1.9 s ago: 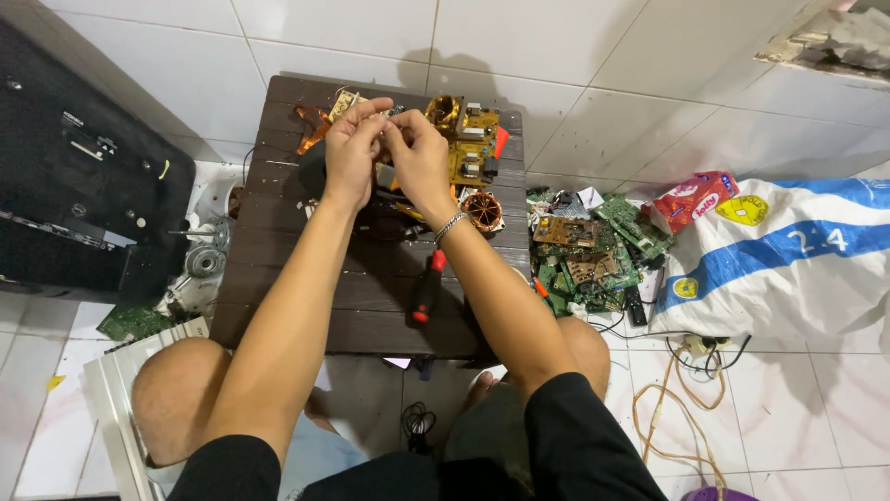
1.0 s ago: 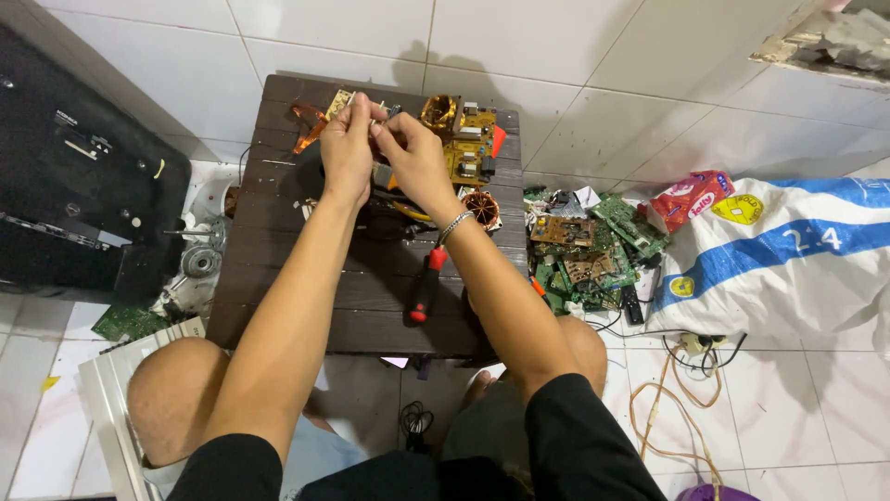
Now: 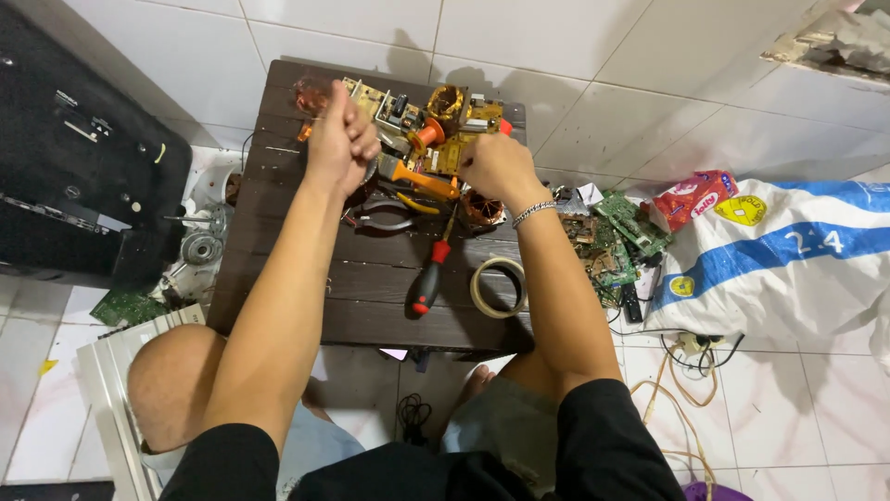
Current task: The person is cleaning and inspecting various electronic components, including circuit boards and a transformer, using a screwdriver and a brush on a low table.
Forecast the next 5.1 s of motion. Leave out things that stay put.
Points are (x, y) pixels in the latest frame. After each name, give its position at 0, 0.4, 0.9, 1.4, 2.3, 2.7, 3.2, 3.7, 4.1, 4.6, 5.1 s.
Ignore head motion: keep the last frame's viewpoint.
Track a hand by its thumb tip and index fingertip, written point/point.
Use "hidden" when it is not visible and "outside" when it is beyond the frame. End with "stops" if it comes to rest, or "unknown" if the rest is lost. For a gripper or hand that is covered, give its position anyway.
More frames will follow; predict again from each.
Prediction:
large copper-wound toroidal transformer: (359, 166) (359, 166) (359, 166) (359, 166) (359, 166) (359, 166) (359, 166) (359, 166) (359, 166) (359, 166) (326, 121)
thin copper wire strand: (320, 97) (406, 118) (373, 123) (380, 121) (361, 136) (372, 131) (328, 119) (294, 118) (352, 120) (307, 113) (293, 128)
left hand: (342, 90)/(350, 127) (383, 116)/(389, 142) (367, 105)/(373, 106) (381, 127)/(376, 113) (354, 104)/(376, 111) (364, 110)/(385, 120) (324, 107)/(353, 138) (284, 108)/(310, 133) (350, 131)/(344, 110) (314, 124)/(317, 139) (301, 133)/(293, 146)
right hand: (470, 169)/(467, 166) (444, 97)/(446, 97) (383, 143)/(382, 135) (390, 133)/(380, 123) (361, 156)/(358, 136) (368, 159)/(366, 147) (362, 164)/(365, 148) (415, 145)/(412, 142) (370, 134)/(366, 127) (368, 141)/(368, 131) (350, 149)/(375, 162)

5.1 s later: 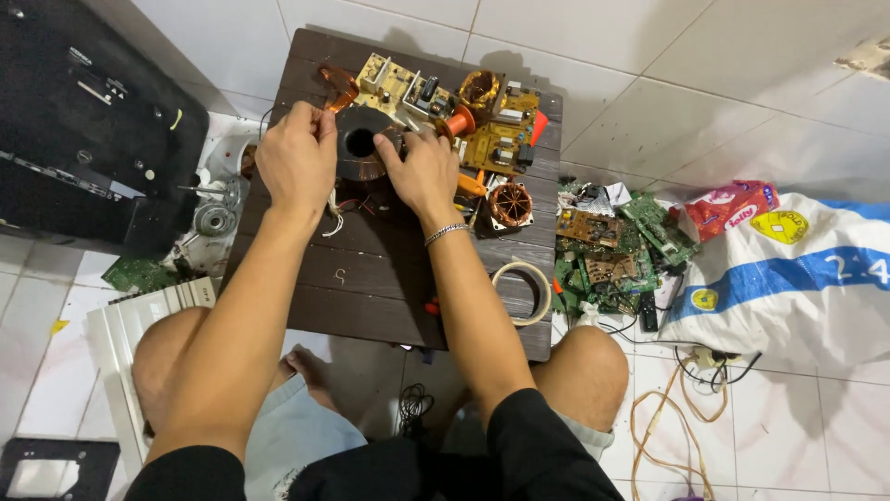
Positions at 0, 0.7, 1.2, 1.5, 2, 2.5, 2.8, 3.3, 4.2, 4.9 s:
large copper-wound toroidal transformer: (363, 146) (363, 129) (371, 126) (347, 140) (346, 143) (343, 143) (346, 145) (347, 156) stops
thin copper wire strand: (320, 111) (339, 138) (349, 141) (310, 144) (308, 145) (309, 147) (312, 148) (301, 159) (318, 160) (317, 165)
left hand: (328, 118)/(318, 131) (346, 138)/(337, 149) (353, 148)/(353, 160) (330, 153)/(342, 161) (328, 155)/(340, 161) (327, 156)/(337, 165) (328, 156)/(339, 167) (287, 159)/(304, 165) (324, 169)/(326, 176) (319, 171)/(329, 186)
right hand: (377, 138)/(402, 153) (372, 145)/(396, 141) (369, 135)/(400, 113) (383, 130)/(371, 106) (382, 144)/(375, 144) (375, 129)/(365, 130) (377, 136)/(368, 133) (386, 128)/(385, 139) (394, 128)/(388, 142) (375, 144)/(365, 147)

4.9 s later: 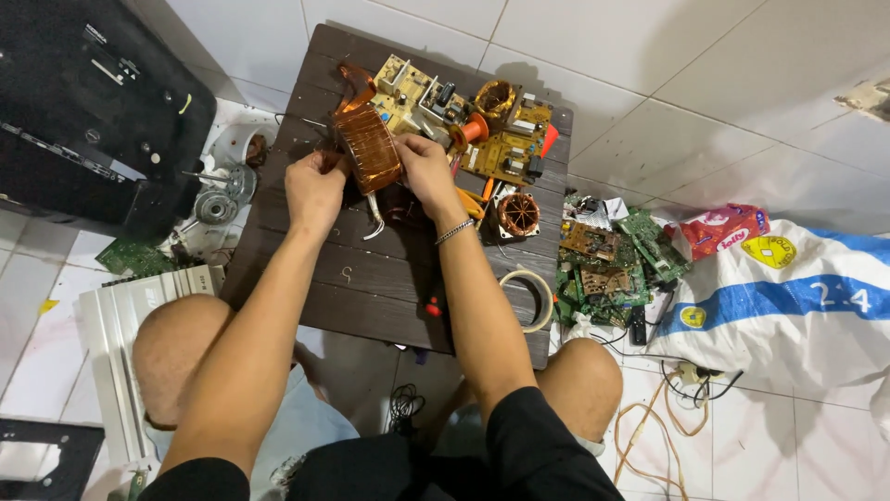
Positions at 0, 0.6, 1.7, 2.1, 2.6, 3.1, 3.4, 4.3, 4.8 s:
thin copper wire strand: (337, 157) (330, 151) (298, 160) (283, 165) (298, 172) (302, 156) (294, 150) (284, 166) (294, 162)
left hand: (338, 163)/(347, 179) (337, 159)/(347, 168) (268, 170)/(253, 180) (214, 140)/(208, 158) (247, 162)/(252, 154) (255, 158)/(261, 148) (245, 153)/(253, 147) (155, 164)/(139, 160) (166, 164)/(150, 158)
right hand: (394, 141)/(384, 143) (408, 136)/(402, 124) (566, 84)/(571, 75) (726, 49)/(736, 39) (777, 61)/(780, 75) (437, 164)/(438, 153) (419, 160)/(427, 168) (805, 91)/(794, 107) (476, 132)/(483, 121)

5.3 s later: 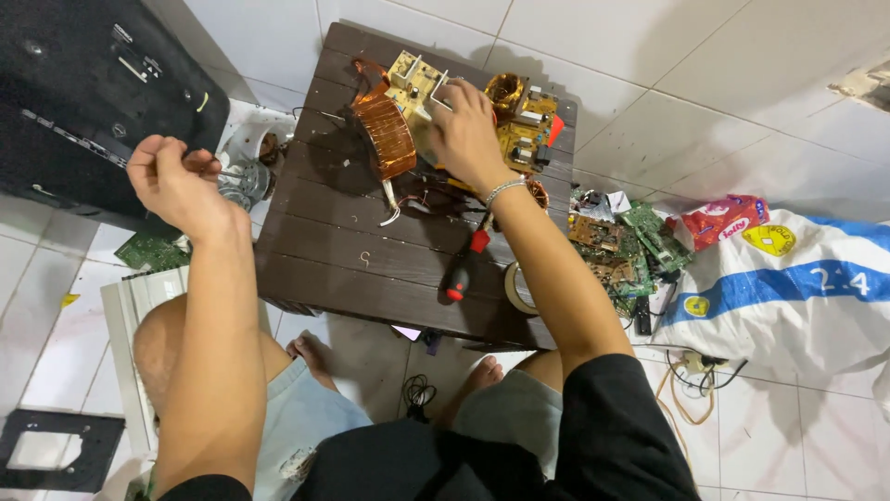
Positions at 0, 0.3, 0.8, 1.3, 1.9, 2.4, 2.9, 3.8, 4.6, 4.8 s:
thin copper wire strand: (299, 150) (311, 149) (309, 151) (309, 150) (310, 140) (363, 133) (473, 100) (344, 168) (347, 135) (348, 133)
left hand: (172, 151)/(154, 144) (160, 138)/(150, 135) (206, 140)/(194, 133) (203, 142)/(194, 136) (251, 141)/(233, 131) (372, 141)/(368, 122) (471, 90)/(453, 125) (329, 169)/(334, 167) (350, 134)/(359, 144) (343, 135)/(360, 143)
right hand: (436, 124)/(436, 124) (671, 39)/(663, 38) (644, 80)/(642, 42) (431, 138)/(418, 101) (534, 40)/(532, 48) unknown

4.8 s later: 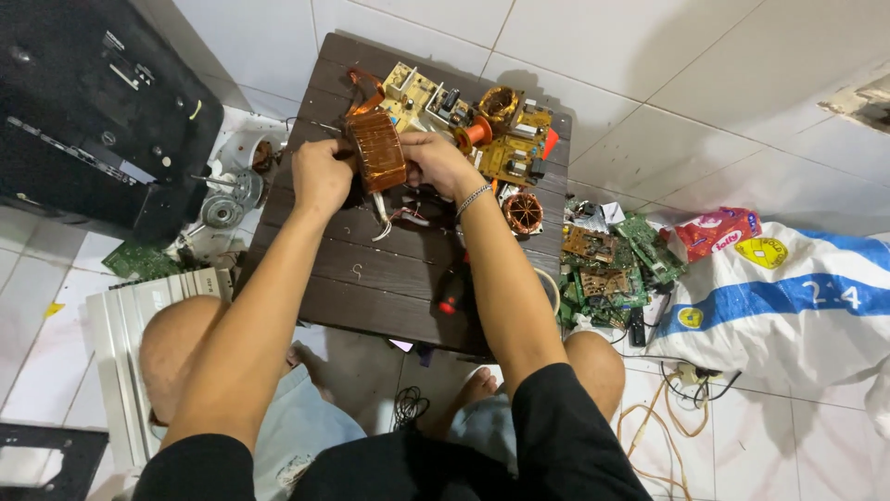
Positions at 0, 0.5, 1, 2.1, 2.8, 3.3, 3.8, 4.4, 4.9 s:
left hand: (340, 153)/(356, 161) (351, 166)/(366, 152) (362, 120)/(357, 138) (361, 160)/(360, 150) (357, 163)/(359, 156) (375, 116)/(370, 142) (396, 140)/(369, 146) stops

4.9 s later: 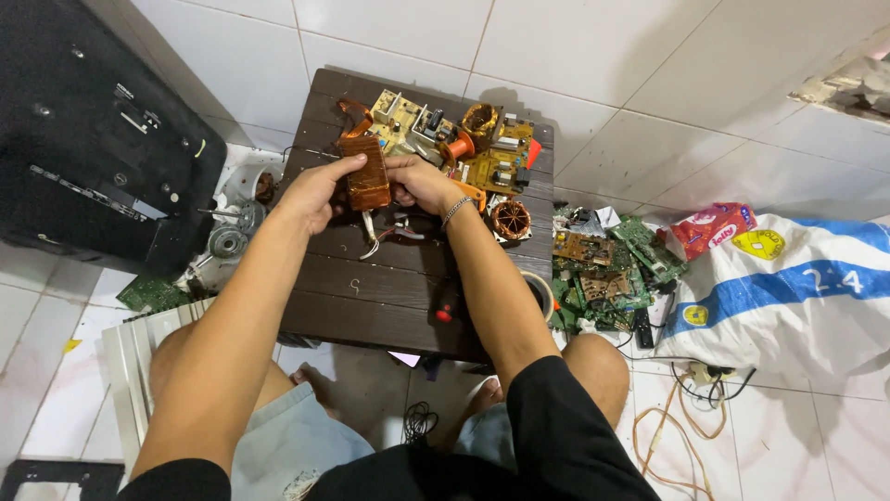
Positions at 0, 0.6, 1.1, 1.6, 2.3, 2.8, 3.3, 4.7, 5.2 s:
thin copper wire strand: hidden hidden hidden hidden hidden (399, 163) (455, 148) hidden hidden
left hand: (379, 154)/(354, 166) (373, 162)/(359, 175) (371, 159)/(357, 172) (368, 162)/(346, 169) (371, 176)/(348, 174) (373, 166)/(340, 168) (374, 168)/(359, 171) (363, 162)/(344, 169) (364, 166)/(340, 173)
right hand: (382, 175)/(369, 168) (378, 177)/(371, 176) (380, 177)/(374, 171) (380, 178)/(375, 175) (378, 188)/(370, 182) (398, 160)/(395, 168) (493, 116)/(471, 137) unknown

